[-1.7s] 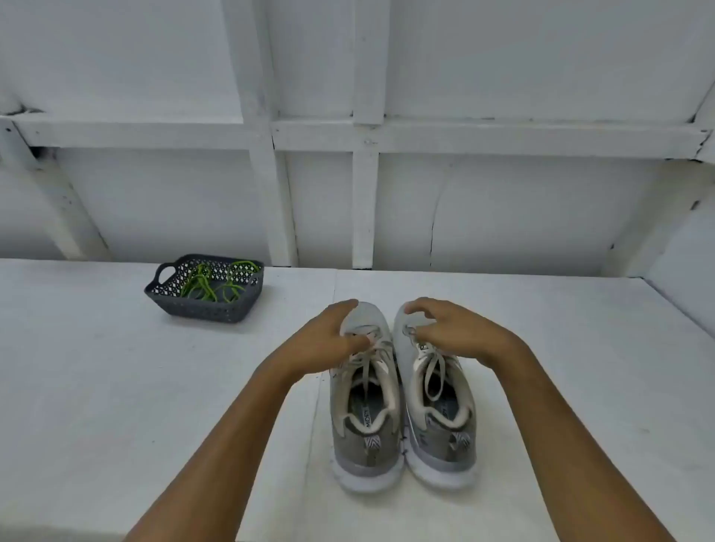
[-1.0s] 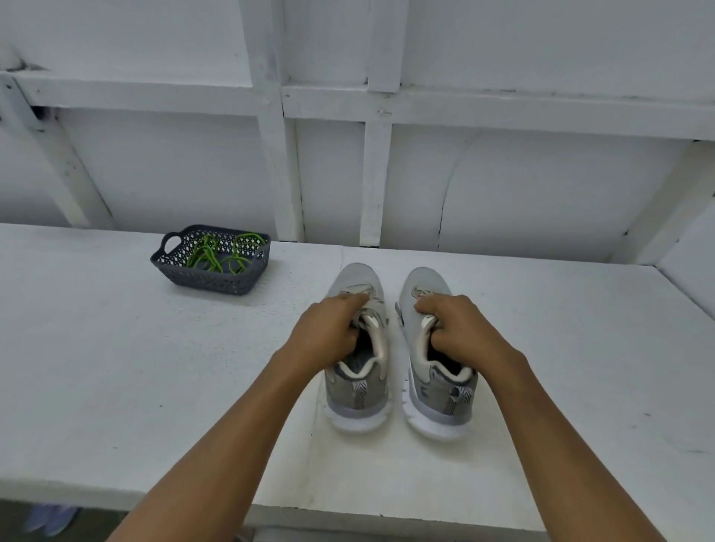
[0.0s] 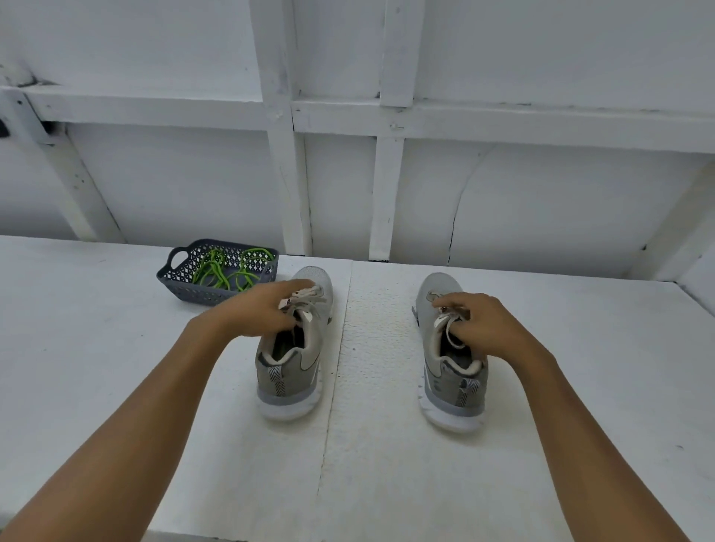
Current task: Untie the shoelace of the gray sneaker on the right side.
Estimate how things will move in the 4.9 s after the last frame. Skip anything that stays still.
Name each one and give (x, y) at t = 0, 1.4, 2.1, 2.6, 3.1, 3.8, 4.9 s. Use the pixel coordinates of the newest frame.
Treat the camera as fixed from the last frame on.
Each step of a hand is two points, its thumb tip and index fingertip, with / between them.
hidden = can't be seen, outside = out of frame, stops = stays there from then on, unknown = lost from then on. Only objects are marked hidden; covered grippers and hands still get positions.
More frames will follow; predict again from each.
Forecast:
beige shoelace: (439, 302) (475, 302) (461, 306) (457, 294) (456, 306) (459, 313) (459, 303)
left hand: (291, 317)/(312, 279) (430, 309)/(444, 305) (435, 304)/(441, 303) (392, 267)/(394, 276) (394, 268)/(390, 279) (456, 319)/(455, 311) (400, 262)/(399, 271)
right hand: (462, 325)/(431, 302) (469, 312)/(470, 315) (473, 313)/(476, 314) (515, 287)/(522, 295) (472, 334)/(484, 340) (460, 322)/(464, 317) (520, 279)/(530, 293)

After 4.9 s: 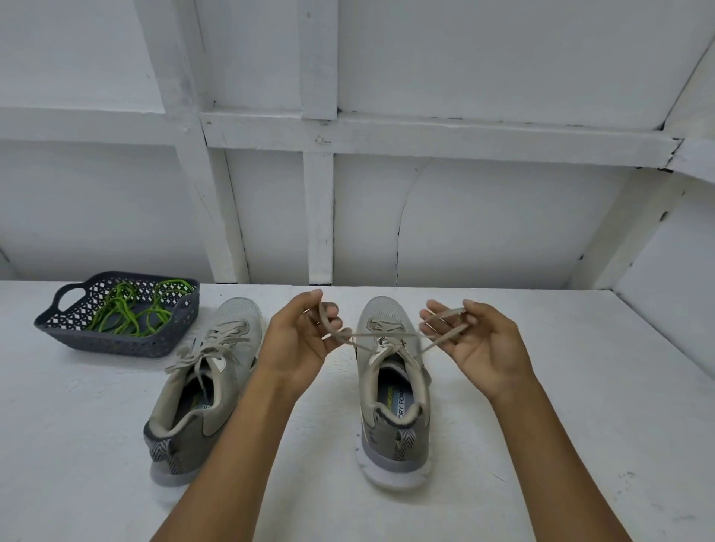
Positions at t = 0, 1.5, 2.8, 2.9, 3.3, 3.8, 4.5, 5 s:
left hand: (325, 293)/(323, 305) (368, 353)/(354, 333) (365, 333)/(354, 363) (367, 334)/(356, 362) (372, 333)/(361, 363) (369, 333)/(362, 362) (366, 334)/(357, 363) (373, 333)/(359, 362)
right hand: (458, 305)/(468, 321) (415, 363)/(426, 345) (424, 339)/(432, 357) (419, 340)/(430, 357) (384, 349)/(383, 337) (427, 326)/(432, 329) (424, 316)/(426, 322) (397, 334)/(401, 339)

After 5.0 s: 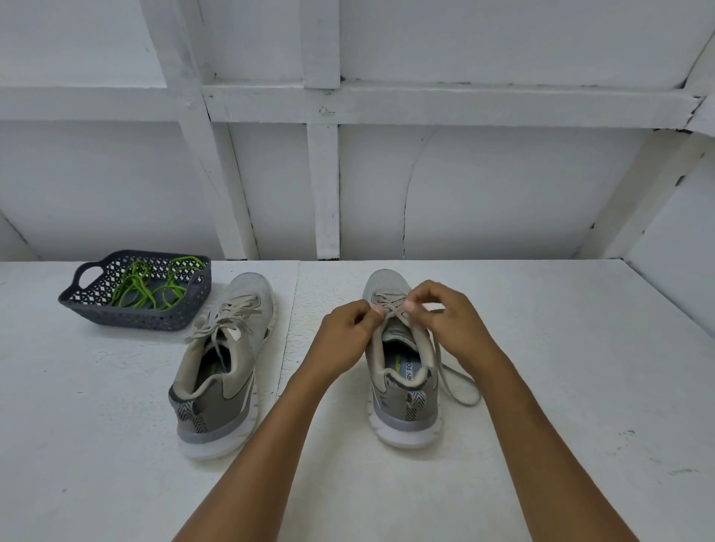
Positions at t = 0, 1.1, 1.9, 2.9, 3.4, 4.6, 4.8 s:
beige shoelace: (395, 307) (410, 316) (401, 306) stops
left hand: (381, 304)/(368, 331) (407, 326)/(405, 316) (387, 307)/(395, 296) (392, 291)/(396, 292) (364, 269)/(368, 279) (372, 314)/(358, 340) (378, 313)/(359, 333)
right hand: (404, 304)/(408, 308) (412, 315)/(423, 315) (413, 317)/(418, 317) (423, 315)/(419, 318) (426, 314)/(422, 321) (428, 319)/(441, 333) (415, 315)/(415, 307)

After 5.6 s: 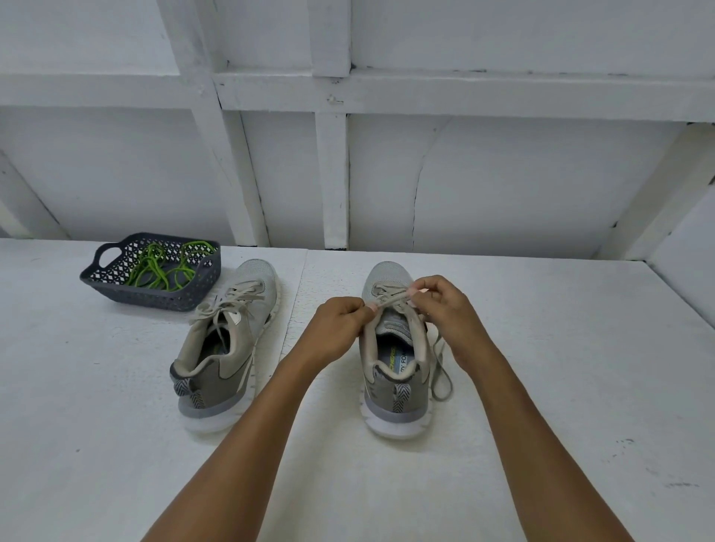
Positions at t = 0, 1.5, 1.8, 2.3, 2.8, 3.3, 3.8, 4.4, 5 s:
left hand: (373, 305)/(356, 327) (374, 305)/(359, 326) (372, 305)/(357, 328) (373, 304)/(359, 328) (372, 303)/(354, 327) (385, 302)/(384, 290) (394, 301)/(396, 301) (400, 294)/(405, 291) (368, 286)/(388, 290)
right hand: (409, 293)/(408, 293) (401, 297)/(412, 298) (395, 296)/(398, 299) (388, 303)/(384, 297) (428, 267)/(437, 283) (399, 302)/(422, 298) (415, 302)/(417, 308) (409, 300)/(412, 310) (409, 304)/(411, 312)

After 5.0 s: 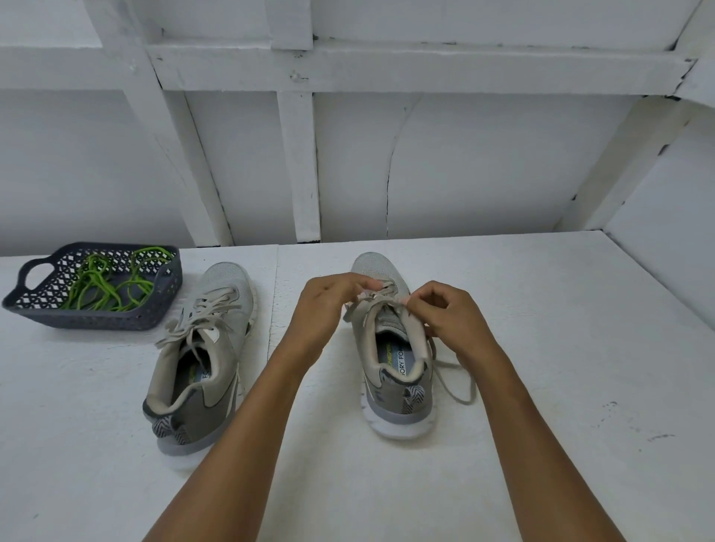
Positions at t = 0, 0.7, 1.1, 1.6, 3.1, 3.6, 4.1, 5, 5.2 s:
beige shoelace: (378, 298) (382, 291) (395, 293) (382, 298) (381, 291) (375, 292) (378, 293) (389, 291) (398, 296)
left hand: (359, 284)/(382, 286) (362, 264)/(369, 271) (386, 287)/(392, 288) (334, 279)/(341, 277) (354, 303)/(346, 321) (356, 301)/(348, 321) (358, 301)/(350, 322) stops
right hand: (403, 298)/(404, 305) (402, 298)/(406, 307) (400, 296)/(407, 306) (401, 299)/(405, 306) (393, 270)/(394, 274) (371, 291)/(375, 297) (376, 300)/(379, 303) (396, 271)/(402, 279) (429, 263)/(438, 268)

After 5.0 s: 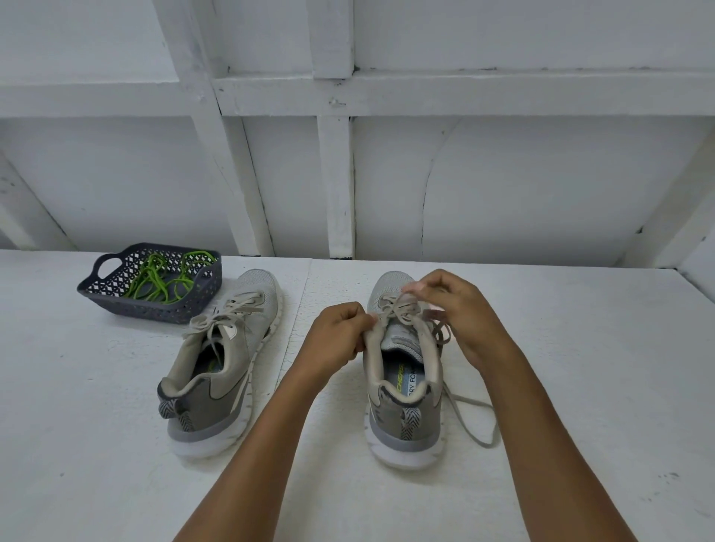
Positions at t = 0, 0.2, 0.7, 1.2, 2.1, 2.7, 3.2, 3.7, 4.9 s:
beige shoelace: (403, 307) (413, 314) (412, 315) (401, 307) (406, 307) (402, 306) (398, 304) (399, 307) (389, 312)
left hand: (372, 317)/(362, 334) (374, 314)/(364, 331) (413, 317)/(413, 309) (381, 277)/(381, 283) (408, 300)/(407, 305) (397, 282)/(400, 293) (398, 277)/(396, 284) (384, 294)/(370, 281) (367, 317)/(366, 330)
right hand: (412, 288)/(417, 296) (448, 283)/(456, 289) (417, 316)/(429, 330) (430, 318)/(429, 335) (428, 320)/(429, 336) (428, 321)/(429, 336) (429, 321)/(429, 336) (408, 315)/(424, 322) (408, 328)/(386, 323)

